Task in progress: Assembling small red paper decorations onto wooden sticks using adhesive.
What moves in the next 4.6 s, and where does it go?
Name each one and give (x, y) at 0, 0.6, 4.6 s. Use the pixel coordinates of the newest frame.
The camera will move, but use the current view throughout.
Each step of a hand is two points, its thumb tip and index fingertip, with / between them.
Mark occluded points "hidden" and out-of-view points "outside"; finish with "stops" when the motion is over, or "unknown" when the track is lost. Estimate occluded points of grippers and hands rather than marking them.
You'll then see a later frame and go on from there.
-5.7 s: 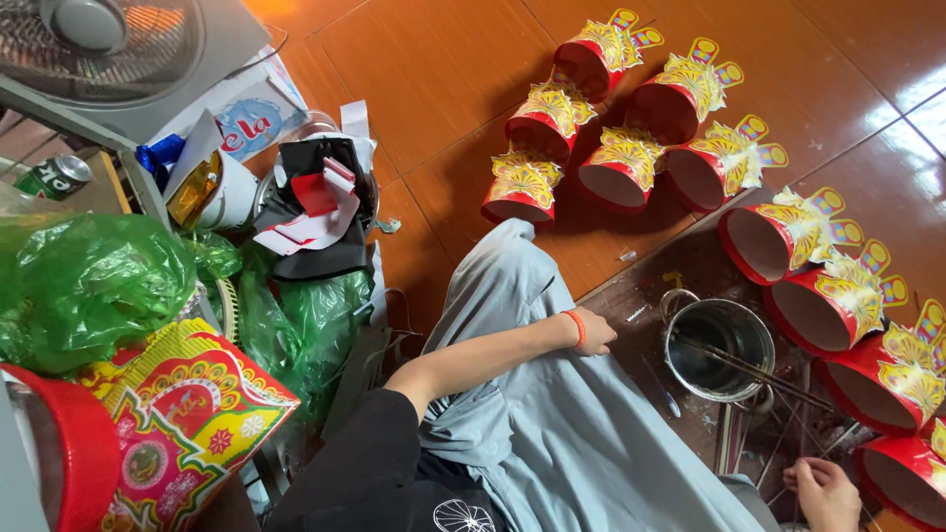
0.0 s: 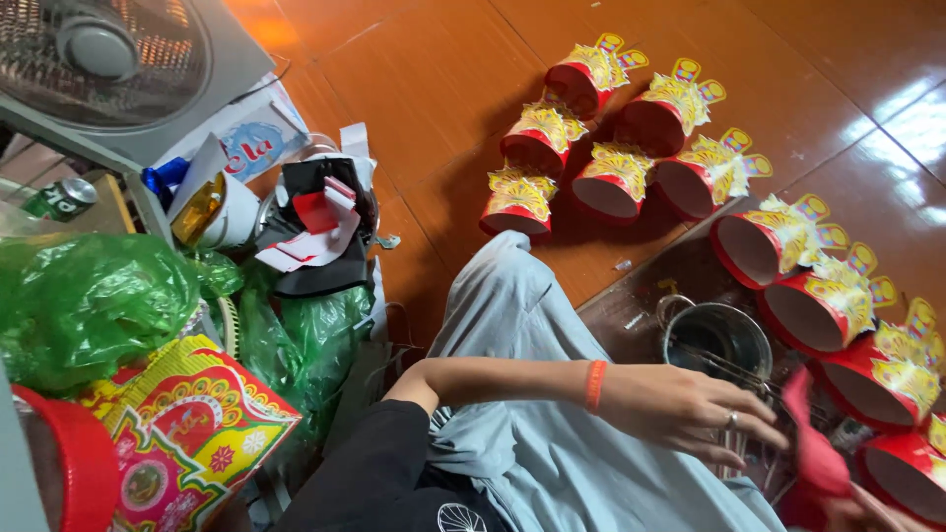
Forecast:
red fringed paper strip: (813, 440) (800, 416) (762, 419)
thin red-tinted wooden stick: hidden (942, 501) (830, 420)
left hand: (727, 467)/(758, 447) (771, 423)/(777, 425) (715, 453)/(747, 400)
right hand: (835, 505)/(850, 498) (805, 466)/(843, 460) (742, 444)/(758, 446)

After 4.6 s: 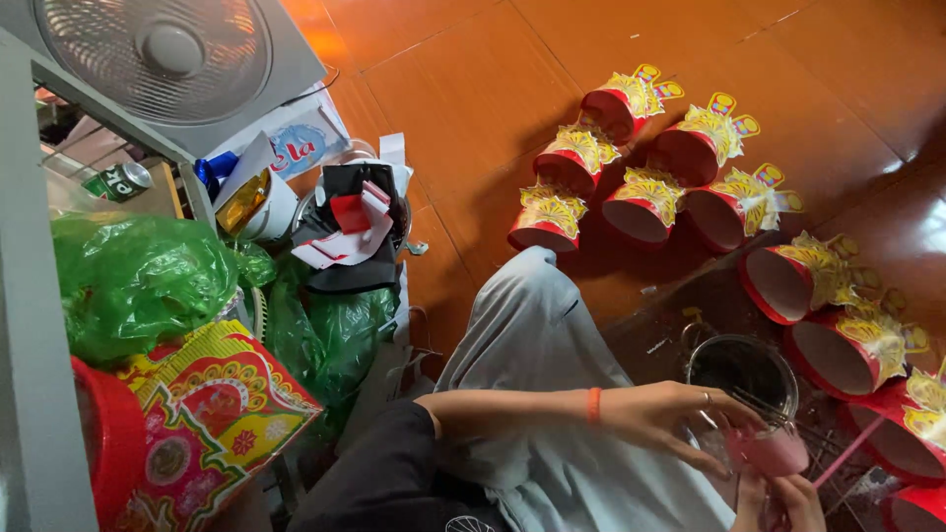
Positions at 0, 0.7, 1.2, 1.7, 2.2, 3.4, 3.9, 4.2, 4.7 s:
red fringed paper strip: (769, 449) (776, 476) (682, 449) (703, 462) (683, 451) (798, 527) (805, 520) (758, 429) (768, 439)
thin red-tinted wooden stick: (840, 458) outside (741, 461) (735, 382) (686, 324) (670, 366) (684, 377) (750, 410) (781, 469)
left hand: (719, 477)/(756, 428) (727, 479)/(749, 460) (722, 400)/(725, 439) (725, 385)/(735, 406) (684, 318)/(702, 330) (682, 363)/(682, 357) (713, 380)/(699, 384) (729, 413)/(726, 415) (751, 421)/(754, 410)
right hand: (746, 473)/(762, 477) (818, 492)/(820, 489) (675, 477)/(685, 452) (684, 466)/(689, 453) (679, 479)/(784, 473) (817, 531)/(821, 524) (812, 521)/(849, 529) (754, 438)/(744, 427) (791, 456)/(762, 440)

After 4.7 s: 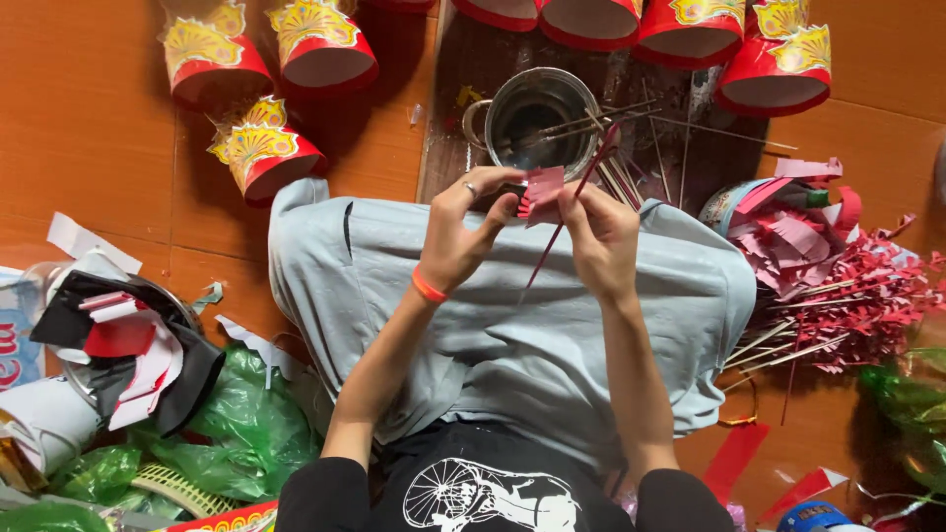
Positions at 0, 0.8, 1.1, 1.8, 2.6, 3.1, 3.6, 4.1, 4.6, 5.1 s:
red fringed paper strip: (541, 194) (494, 172) (498, 183) (495, 192) (509, 160) (514, 192) (523, 187) (522, 201) (505, 197) (508, 185)
thin red-tinted wooden stick: (569, 207) (557, 234) (544, 228) (558, 231) (570, 238) (560, 257) (560, 252) (563, 256) (567, 249) (566, 246)
left hand: (515, 196)/(515, 179) (461, 175)/(470, 156) (464, 192)/(477, 171) (491, 211)/(488, 180) (496, 203)/(510, 177) (496, 192)/(504, 171) (499, 206)/(513, 190) (492, 217)/(506, 205) (505, 228)/(512, 197) (506, 227)/(509, 204)
right hand: (565, 190)/(542, 196) (532, 221)/(520, 202) (526, 221)/(515, 202) (537, 216)/(530, 197) (545, 224)/(538, 207) (542, 243)/(524, 231) (544, 243)/(527, 232) (543, 242)/(526, 229) (548, 236)/(533, 224) (549, 235)/(535, 221)

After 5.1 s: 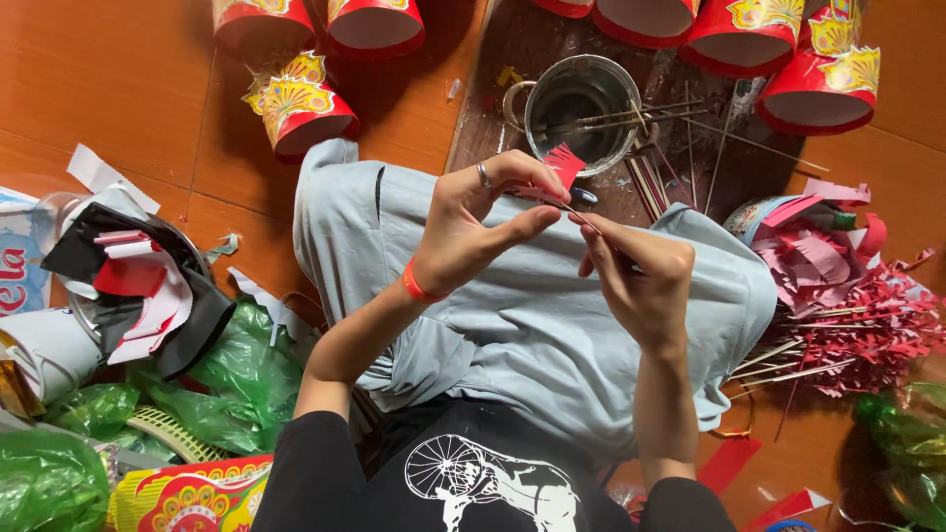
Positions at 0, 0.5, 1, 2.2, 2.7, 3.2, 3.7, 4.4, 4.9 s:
red fringed paper strip: (562, 168) (568, 174) (569, 163) (549, 206) (540, 213) (539, 217) (547, 219) (547, 184) (542, 183)
thin red-tinted wooden stick: (606, 241) (608, 234) (608, 233) (590, 244) (596, 247) (590, 238) (597, 235) (596, 212) (583, 215)
left hand: (553, 212)/(559, 189) (556, 210)/(551, 200) (552, 210)/(563, 189) (533, 214)/(540, 197) (534, 220)/(544, 202) (527, 212)/(542, 200) (536, 225)/(549, 202) (546, 203)/(561, 178) (549, 200)/(558, 186)
right hand: (589, 227)/(577, 211) (596, 221)/(593, 199) (597, 224)/(591, 203) (586, 242)/(567, 229) (591, 243)/(568, 222) (570, 238)/(570, 210) (574, 232)/(575, 213) (586, 207)/(583, 187) (581, 217)/(581, 197)

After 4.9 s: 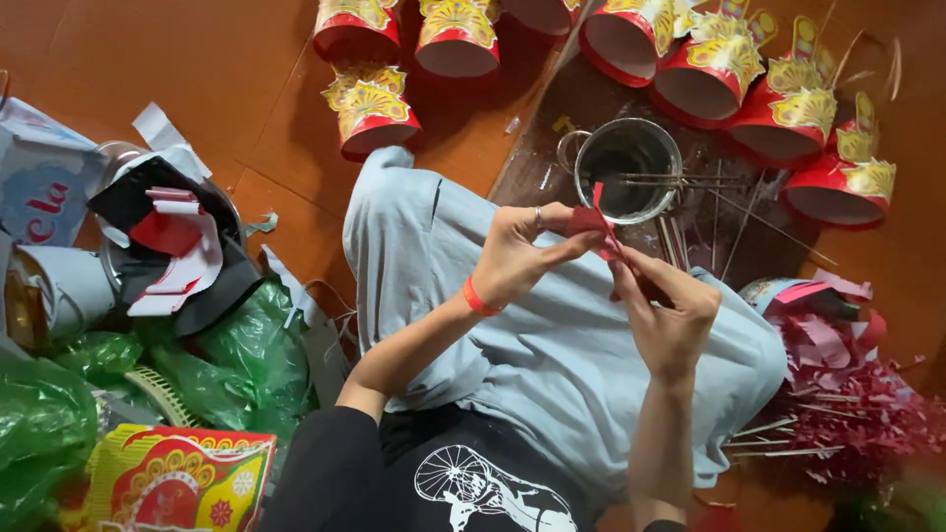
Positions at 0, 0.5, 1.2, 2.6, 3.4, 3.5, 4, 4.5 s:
red fringed paper strip: (590, 223) (586, 220) (576, 204) (558, 208) (556, 191) (556, 190) (557, 192) (548, 200)
thin red-tinted wooden stick: (621, 259) (621, 260) (610, 258) (594, 244) (586, 267) (587, 257) (587, 251) (581, 245)
left hand: (594, 240)/(603, 229) (590, 245)/(594, 231) (579, 233)/(586, 226) (576, 237)/(577, 218) (563, 224)/(564, 212) (567, 222)/(567, 209) (559, 224)/(556, 205) (565, 237)/(564, 219)
right hand: (619, 260)/(621, 242) (617, 256)/(618, 243) (610, 274)/(599, 251) (604, 264)/(603, 247) (594, 280)/(568, 269) (595, 278)/(565, 276) (595, 274)/(571, 272) (588, 271)/(582, 254)

